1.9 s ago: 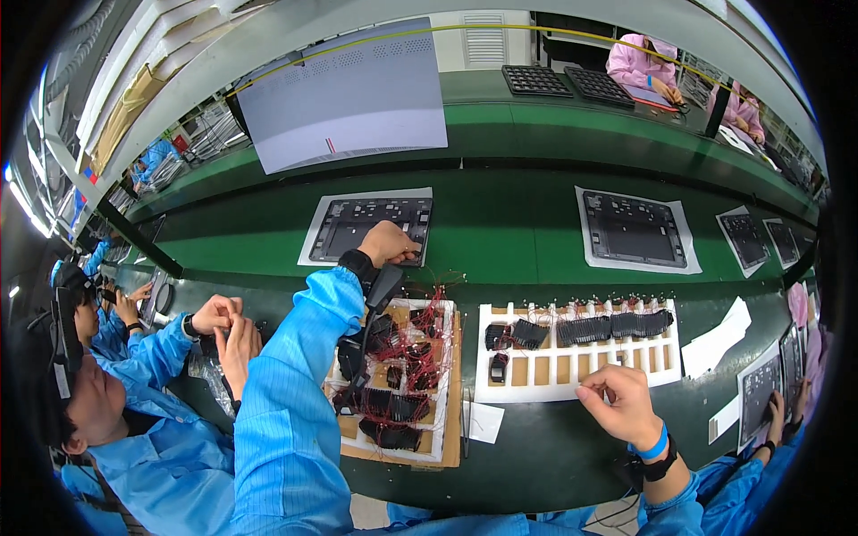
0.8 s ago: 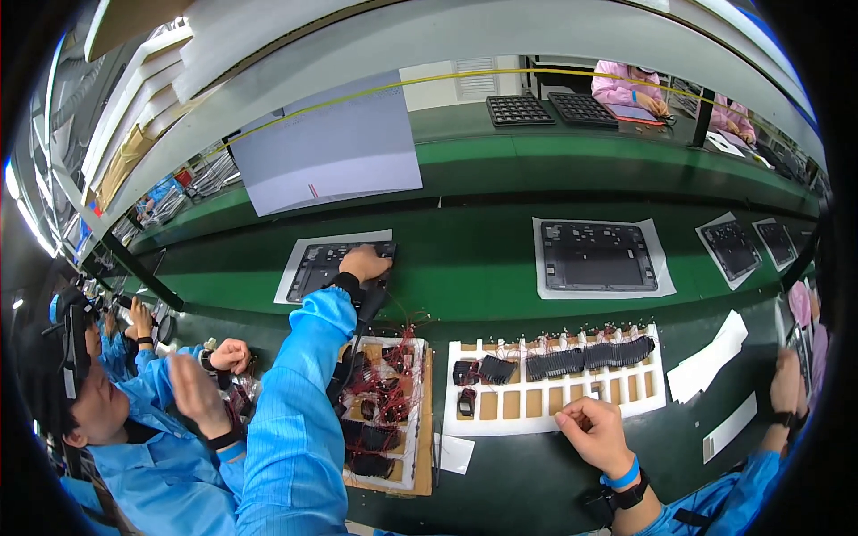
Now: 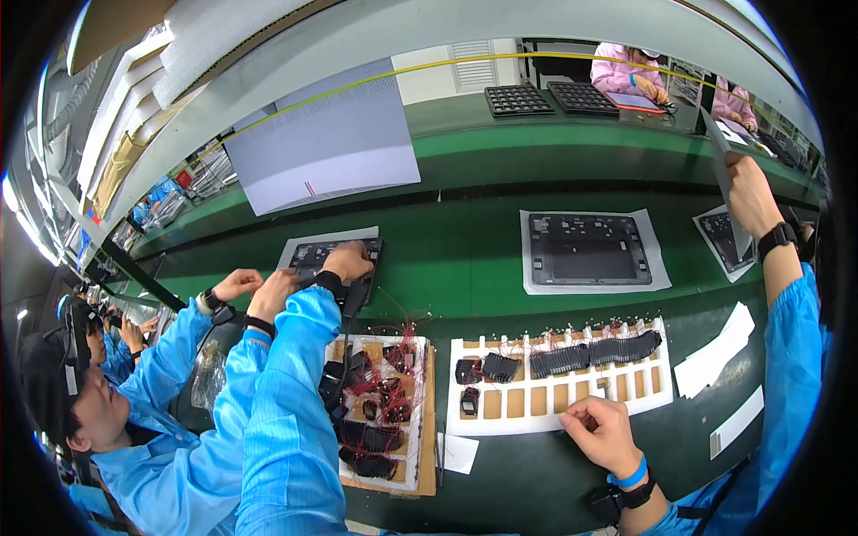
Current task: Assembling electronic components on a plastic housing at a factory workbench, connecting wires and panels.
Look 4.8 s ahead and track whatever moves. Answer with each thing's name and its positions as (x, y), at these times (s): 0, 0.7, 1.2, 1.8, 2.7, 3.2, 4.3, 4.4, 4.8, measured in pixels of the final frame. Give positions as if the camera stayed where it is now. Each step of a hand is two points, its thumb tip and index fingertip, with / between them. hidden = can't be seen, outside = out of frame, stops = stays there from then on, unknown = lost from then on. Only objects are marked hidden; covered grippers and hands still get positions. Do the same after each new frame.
left hand: (367, 265)/(361, 260) (358, 257)/(348, 262) (347, 260)/(339, 265) (317, 276)/(326, 266) (316, 280)/(311, 282) (307, 281)/(303, 278) (287, 287)/(288, 285) (288, 296)/(293, 294) (289, 301)/(297, 292)

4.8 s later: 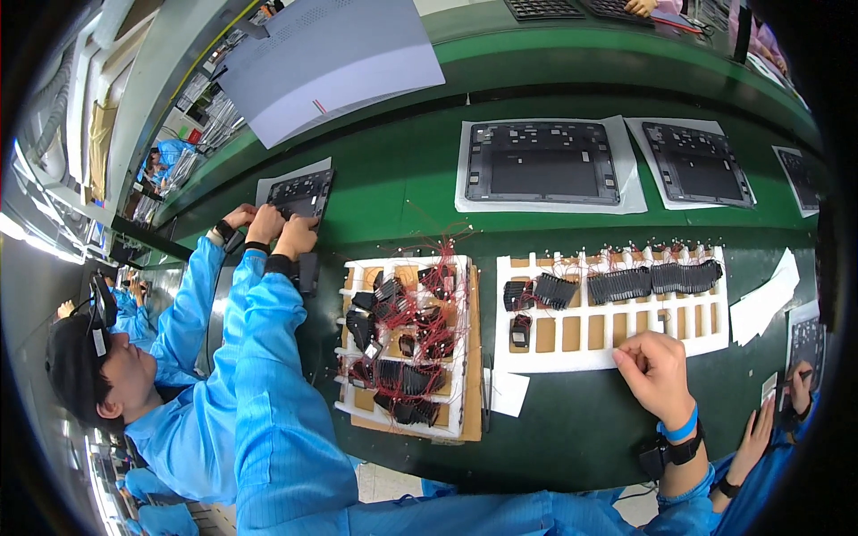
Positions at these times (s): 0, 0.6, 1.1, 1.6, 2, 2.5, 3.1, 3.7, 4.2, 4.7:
small black speaker with wires: (520, 330) (520, 330) (520, 330) (518, 313) (520, 327) hidden hidden (494, 188) (483, 155) hidden
left hand: (311, 233)/(319, 223) (343, 284)/(347, 269) (500, 344)/(488, 331) (513, 327)/(495, 312) (506, 335)/(506, 314) (493, 280)/(480, 272) (528, 165)/(525, 173) (503, 180)/(495, 175) (483, 149)/(476, 145) (474, 150)/(466, 148)

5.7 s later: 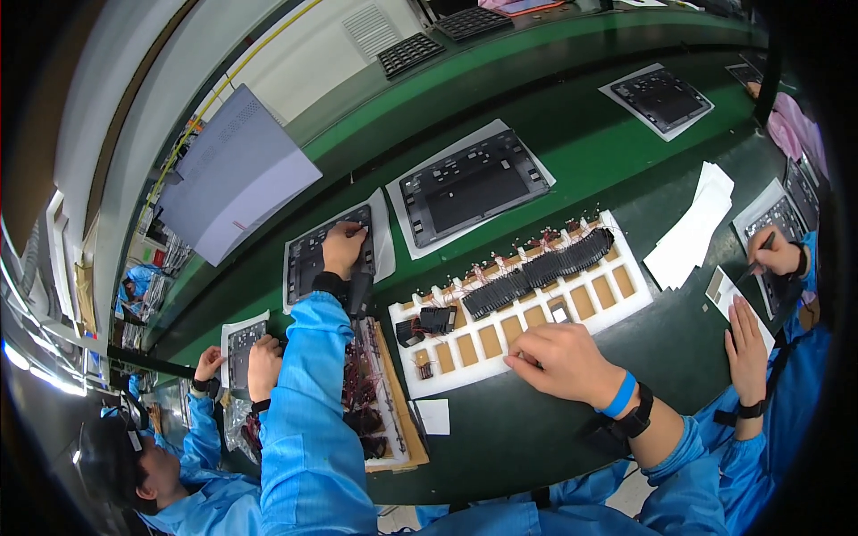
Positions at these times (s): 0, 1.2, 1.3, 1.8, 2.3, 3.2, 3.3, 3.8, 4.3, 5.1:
small black speaker with red wires: hidden hidden hidden hidden hidden (311, 388) (311, 389) (315, 370) (267, 321) (308, 294)
left hand: (364, 230)/(359, 228) (353, 240)/(350, 231) (348, 244)/(350, 232) (312, 246)/(319, 236) (293, 364)/(292, 349) (321, 392)/(305, 388) (318, 393)/(303, 389) (316, 381)/(305, 375) (262, 320)/(268, 320) (305, 289)/(306, 295)

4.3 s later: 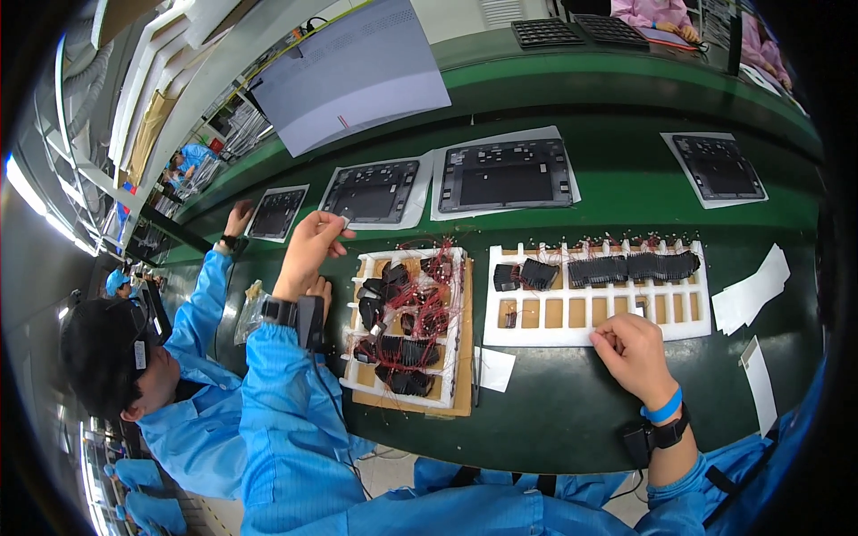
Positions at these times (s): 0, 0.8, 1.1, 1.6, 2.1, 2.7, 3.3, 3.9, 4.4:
small black speaker with red wires: (343, 222) (381, 214) (383, 213) (382, 211) hidden hidden hidden hidden hidden
small black speaker with red wires: hidden hidden hidden hidden hidden (399, 271) (359, 236) (416, 172) (461, 196)
left hand: (339, 220)/(343, 223) (381, 208)/(378, 214) (382, 206)/(376, 207) (384, 206)/(378, 206) (377, 215)/(373, 210) (393, 274)/(392, 266) (355, 240)/(359, 237) (423, 169)/(423, 165) (461, 191)/(459, 188)

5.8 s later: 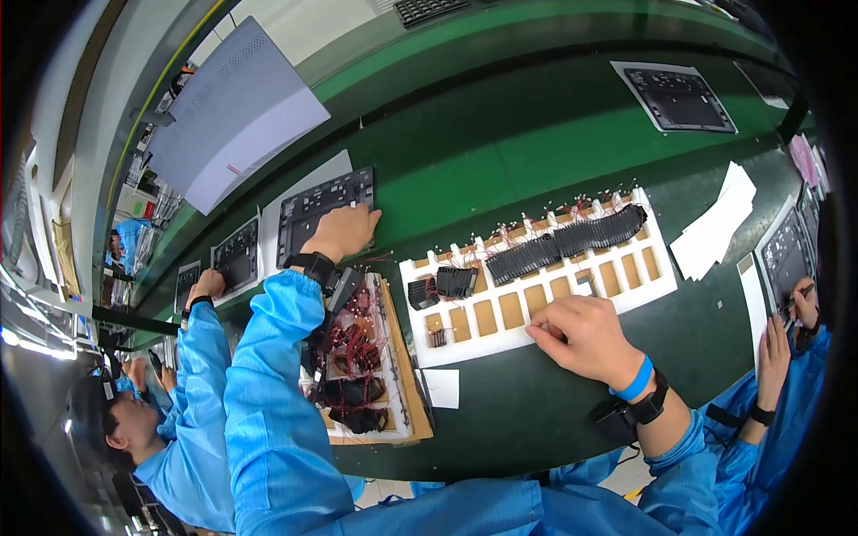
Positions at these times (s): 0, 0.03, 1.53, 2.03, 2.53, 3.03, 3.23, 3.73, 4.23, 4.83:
black plastic tablet housing: (323, 214) (323, 214) (291, 239) (273, 242) (379, 185) (389, 188) stops
left hand: (377, 213)/(355, 220) (378, 213)/(356, 220) (277, 235)/(267, 240) (308, 236)/(293, 228) (452, 167)/(432, 163) (439, 174)/(432, 166) (457, 193)/(451, 177) (453, 182)/(448, 172) (450, 177)/(445, 180) (453, 181)/(446, 184)

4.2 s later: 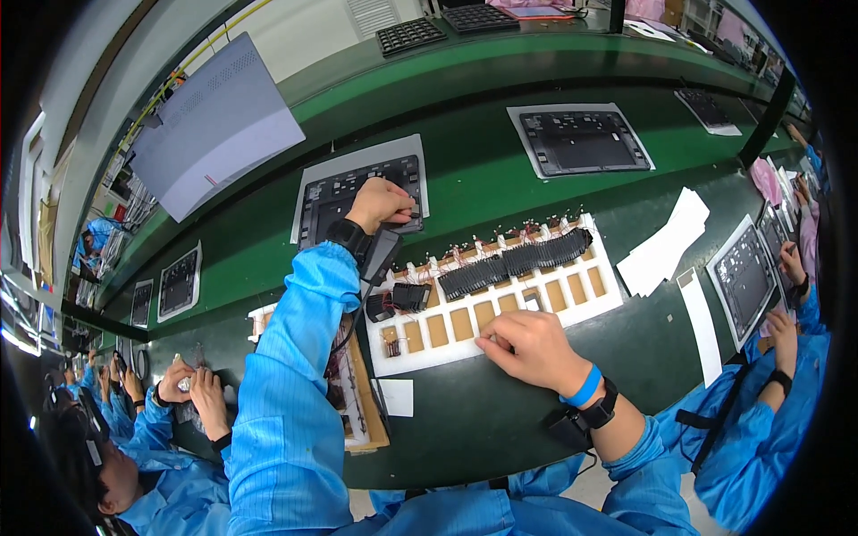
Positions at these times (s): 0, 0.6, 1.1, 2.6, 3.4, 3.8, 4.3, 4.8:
small black speaker module: hidden hidden hidden (426, 292) (431, 262) (409, 267) (457, 231) (411, 270)
left hand: (413, 201)/(408, 203) (416, 204)/(409, 206) (386, 230)/(401, 216) (368, 235)/(382, 202) (382, 244)/(391, 229) (398, 253)/(411, 271) (417, 298)/(419, 277) (398, 266)/(416, 278)
right hand: (484, 343)/(496, 341) (484, 343)/(497, 342) (484, 345)/(494, 344) (436, 310)/(434, 287) (445, 268)/(441, 258) (421, 269)/(421, 259) (474, 207)/(463, 213) (428, 280)/(428, 267)

